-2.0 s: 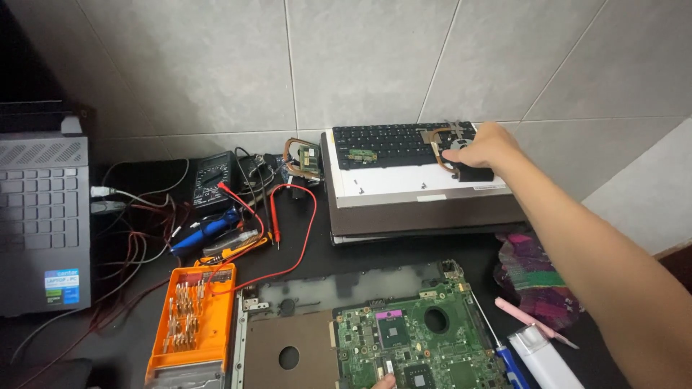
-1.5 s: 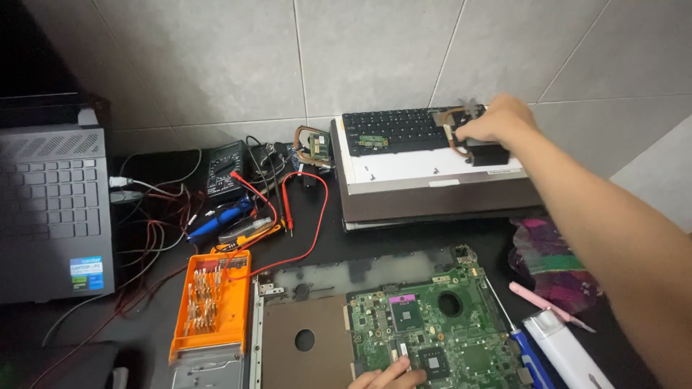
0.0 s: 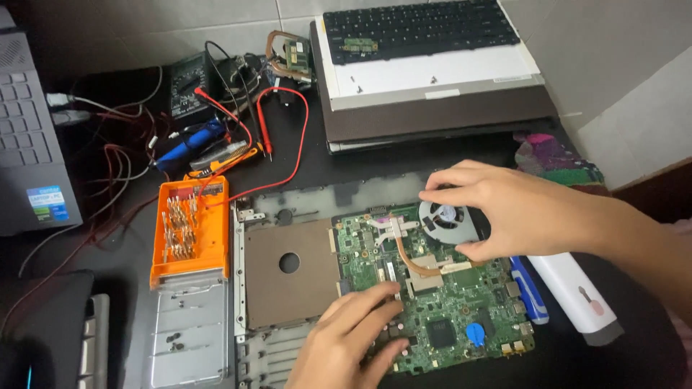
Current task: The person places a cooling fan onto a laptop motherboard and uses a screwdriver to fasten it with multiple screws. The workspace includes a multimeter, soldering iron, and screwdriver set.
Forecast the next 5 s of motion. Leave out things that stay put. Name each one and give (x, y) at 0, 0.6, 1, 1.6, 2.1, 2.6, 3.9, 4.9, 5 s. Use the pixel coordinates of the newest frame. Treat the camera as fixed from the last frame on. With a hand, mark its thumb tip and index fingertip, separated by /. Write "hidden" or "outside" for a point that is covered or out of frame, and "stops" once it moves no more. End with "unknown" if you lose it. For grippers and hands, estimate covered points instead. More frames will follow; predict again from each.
blue and grey screwdriver: (520, 276) (520, 276) (520, 276) (520, 276) (520, 276) (520, 276) (520, 276) (530, 268) (535, 278)
right hand: (461, 251)/(419, 196) (461, 258)/(418, 202) (458, 261)/(417, 203) (459, 260)/(419, 203) (459, 260)/(421, 203) (459, 261)/(428, 205) (550, 173)/(541, 154) (529, 305)/(526, 271) (532, 313)/(529, 279)

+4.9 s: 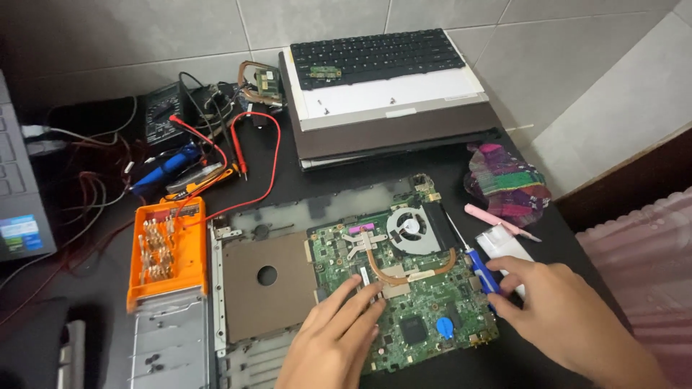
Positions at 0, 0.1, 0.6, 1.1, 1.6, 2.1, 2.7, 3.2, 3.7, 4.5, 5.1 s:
blue and grey screwdriver: (475, 258) (479, 267) (584, 287) outside (421, 376) (429, 371) (437, 364) outside (422, 367) (433, 366) (400, 363)
left hand: (379, 337)/(388, 301) (375, 336)/(387, 302) (385, 328)/(391, 294) (401, 313)/(411, 297) (395, 307)/(395, 305) (393, 309)/(394, 310) (401, 317)/(398, 306) (385, 307)/(400, 299) (384, 314)/(395, 296) (396, 315)/(411, 307) (347, 310)/(358, 294)
right hand: (491, 298)/(487, 269) (494, 306)/(490, 276) (617, 272)/(637, 226) (429, 263)/(426, 229) (405, 293)/(378, 252) (400, 295)/(386, 263) (363, 295)/(424, 287) (412, 302)/(363, 287) (396, 310)/(371, 262) (404, 305)/(387, 276) (408, 305)/(368, 267)

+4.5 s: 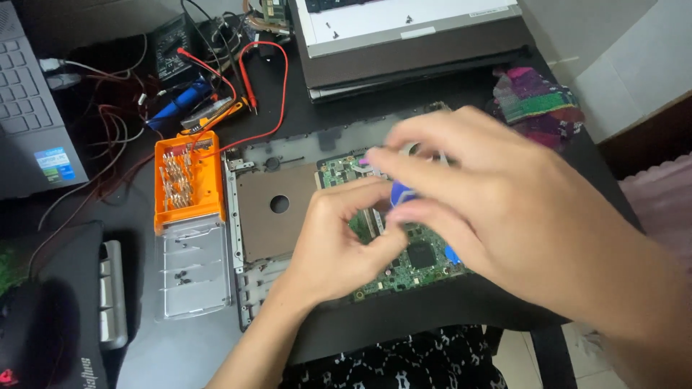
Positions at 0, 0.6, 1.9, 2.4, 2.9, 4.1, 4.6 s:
blue and grey screwdriver: (401, 194) (391, 204) (395, 210) (404, 209) (398, 211) (399, 217) (421, 193)
left hand: (397, 220)/(413, 214) (351, 221)/(363, 208) (337, 246)/(370, 226) (336, 245)/(367, 227) (338, 246)/(366, 228) (343, 241)/(370, 223) (345, 240)/(370, 223)
right hand: (402, 203)/(386, 176) (410, 212)/(369, 173) (390, 227)/(402, 205) (399, 225)/(451, 225) (400, 221)/(443, 224) (407, 229)/(438, 228) (393, 205)/(460, 213)

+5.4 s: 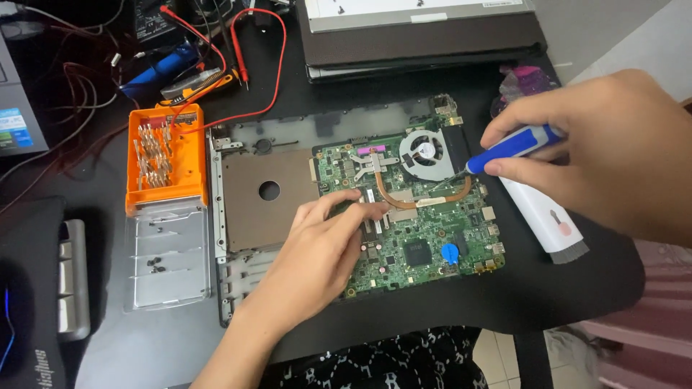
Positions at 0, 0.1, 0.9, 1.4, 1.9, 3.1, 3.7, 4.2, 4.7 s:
blue and grey screwdriver: (492, 157) (492, 156) (491, 159) (494, 154) (458, 156) (472, 154) (471, 148) stops
left hand: (356, 235)/(381, 214) (355, 233)/(380, 215) (358, 235)/(377, 216) (355, 236)/(379, 215) (423, 192)/(432, 172) (490, 179)/(481, 169) (463, 177)/(448, 181) (450, 178)/(445, 185) (452, 178)/(446, 192)
right hand: (487, 174)/(495, 160) (491, 171)/(496, 160) (487, 174)/(495, 160) (473, 175)/(481, 146) (434, 140)/(455, 109) (480, 135)/(477, 121) (462, 140)/(489, 113) (465, 133)/(511, 132) (485, 116)/(469, 107)

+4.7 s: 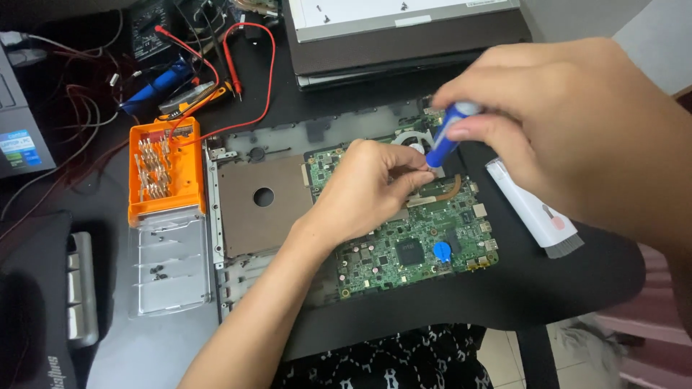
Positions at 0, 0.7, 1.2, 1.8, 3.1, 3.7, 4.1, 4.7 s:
blue and grey screwdriver: (441, 148) (443, 153) (442, 158) (440, 164) (446, 160) (449, 152) (441, 154) (443, 164)
left hand: (435, 177)/(430, 192) (437, 178)/(433, 184) (429, 181)/(411, 200) (403, 182)/(401, 192) (365, 229)/(368, 230) (362, 230)/(371, 223) stops
right hand: (456, 116)/(443, 108) (430, 131)/(501, 143) (446, 154)/(497, 150) (450, 165)/(459, 172) (437, 168)/(490, 178) (430, 161)/(500, 176) (441, 163)/(446, 158) (454, 165)/(444, 172)

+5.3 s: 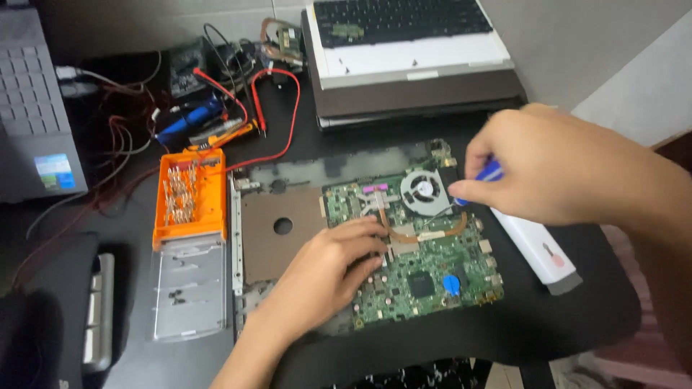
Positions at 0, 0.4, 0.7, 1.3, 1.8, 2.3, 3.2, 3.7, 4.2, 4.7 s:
blue and grey screwdriver: (476, 184) (496, 47) (504, 5) (469, 35) (468, 35) (469, 43) (432, 142) (426, 149) (427, 161) (422, 157)
small dark screw: (414, 63) (414, 63) (414, 63) (414, 63) (413, 62) (388, 92) (339, 216) (341, 220) (351, 228) (354, 229)
left hand: (379, 261)/(388, 255) (385, 254)/(393, 251) (383, 254)/(391, 252) (382, 252)/(388, 256) (383, 250)/(388, 253) (383, 235)/(392, 227) (340, 209)/(341, 187) (341, 210)/(344, 208) (354, 216)/(355, 216) (359, 219)/(359, 220)
right hand: (455, 189)/(483, 201) (481, 47)/(489, 43) outside/(506, 15) (459, 26)/(457, 44) (457, 28)/(456, 43) (463, 35)/(463, 45) (422, 141)/(416, 144) (418, 145)/(415, 147) (413, 167)/(410, 171) (404, 170)/(407, 172)

